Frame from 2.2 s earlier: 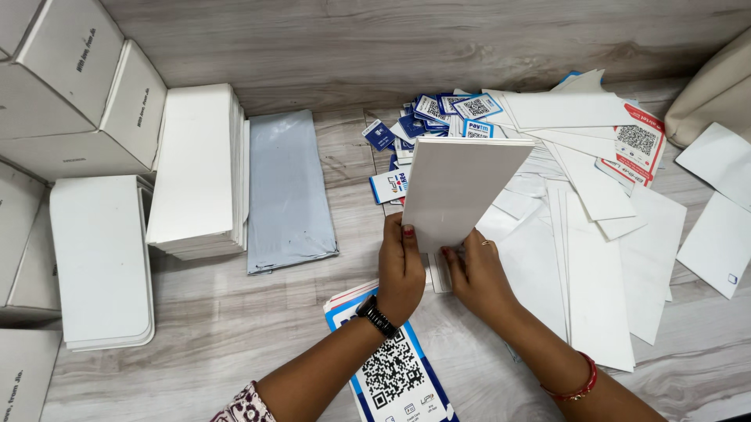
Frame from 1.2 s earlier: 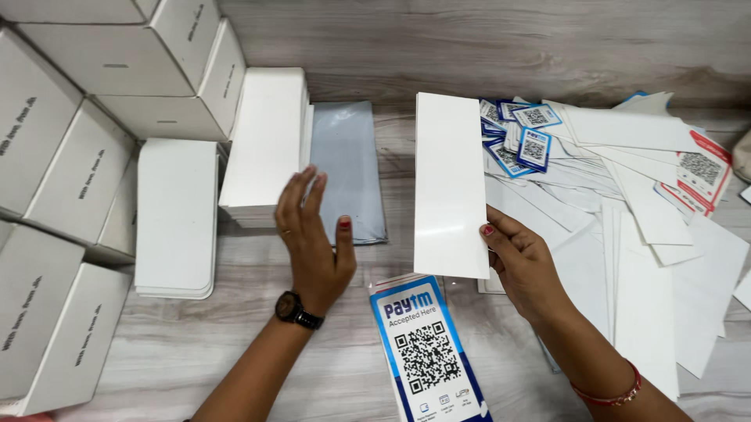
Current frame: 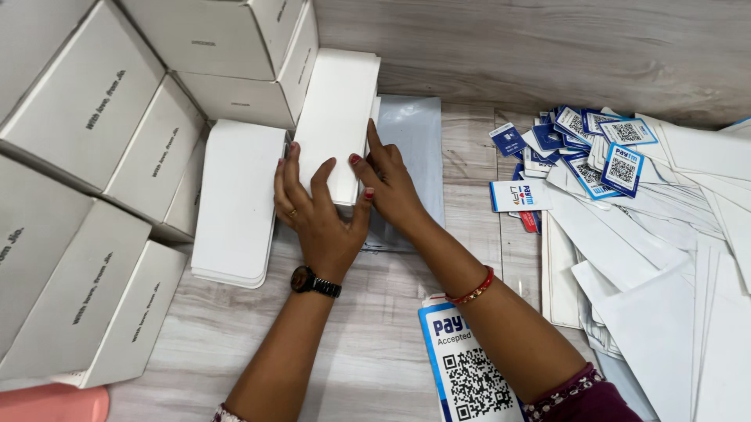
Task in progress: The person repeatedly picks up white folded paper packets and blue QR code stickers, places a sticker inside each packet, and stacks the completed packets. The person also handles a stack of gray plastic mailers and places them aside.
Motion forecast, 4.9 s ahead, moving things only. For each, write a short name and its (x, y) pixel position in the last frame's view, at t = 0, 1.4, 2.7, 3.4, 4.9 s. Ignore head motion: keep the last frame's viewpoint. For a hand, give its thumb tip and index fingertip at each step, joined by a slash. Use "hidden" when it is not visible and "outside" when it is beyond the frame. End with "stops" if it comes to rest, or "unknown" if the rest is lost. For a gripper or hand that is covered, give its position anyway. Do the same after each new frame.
bunch of white paper packets: hidden hidden (664, 156) (642, 196) (523, 215)
left hand: (366, 187)/(332, 161) (511, 247)/(514, 204) (539, 202)/(549, 177) (524, 175)/(540, 179) (520, 191)/(518, 166)
right hand: (352, 158)/(369, 122) (531, 157)/(546, 122) (627, 175)/(653, 152) (583, 244)/(577, 193) (619, 175)/(660, 141)

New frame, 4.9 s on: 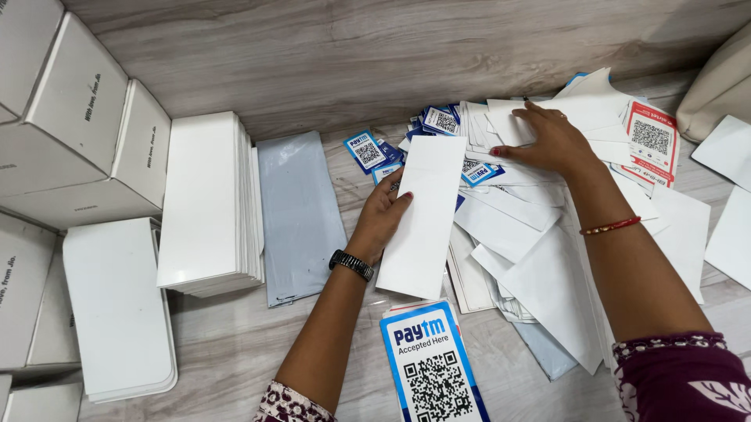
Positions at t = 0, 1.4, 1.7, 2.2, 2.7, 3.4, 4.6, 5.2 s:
bunch of white paper packets: (422, 216) (444, 208) (435, 162) (402, 178) (394, 155) (395, 185) (207, 186) (209, 181)
left hand: (411, 196)/(405, 172) (421, 196)/(419, 178) (404, 184)/(392, 153) (391, 216)/(388, 204) (388, 206)/(382, 194) (346, 210)/(351, 195) (245, 251)/(212, 233) (239, 248)/(213, 230)
right hand: (493, 153)/(516, 113) (460, 304)/(443, 239) (473, 221)/(500, 168) (410, 223)/(416, 196) (404, 224)/(409, 202) (430, 209)/(416, 200) (238, 207)/(239, 170) (234, 199)/(237, 154)

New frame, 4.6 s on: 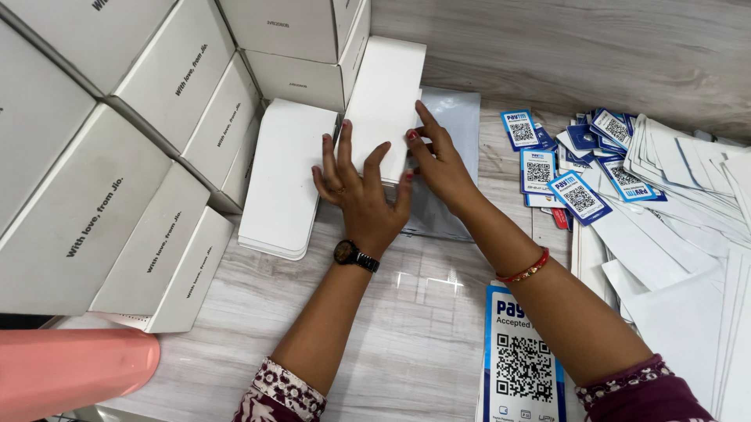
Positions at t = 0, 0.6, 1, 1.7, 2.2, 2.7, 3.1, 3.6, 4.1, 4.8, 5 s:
stack of gray plastic mailers: (448, 158) (448, 158) (448, 158) (451, 177) (441, 164) (437, 170) stops
left hand: (409, 173)/(386, 147) (401, 169)/(384, 146) (401, 170)/(382, 141) (500, 263)/(521, 233) (468, 246)/(482, 227) (479, 256)/(493, 234) (511, 283)/(524, 268) (529, 313)/(542, 294) (534, 304)/(545, 294) (572, 314)/(586, 304) (574, 317)/(584, 307)
right hand: (408, 135)/(417, 104) (404, 127)/(418, 89) (404, 125)/(420, 82) (519, 263)/(536, 207) (541, 306)/(541, 271) (604, 278)/(596, 246) (674, 261)/(677, 240) (737, 330)/outside outside (709, 299)/outside (716, 291)/outside

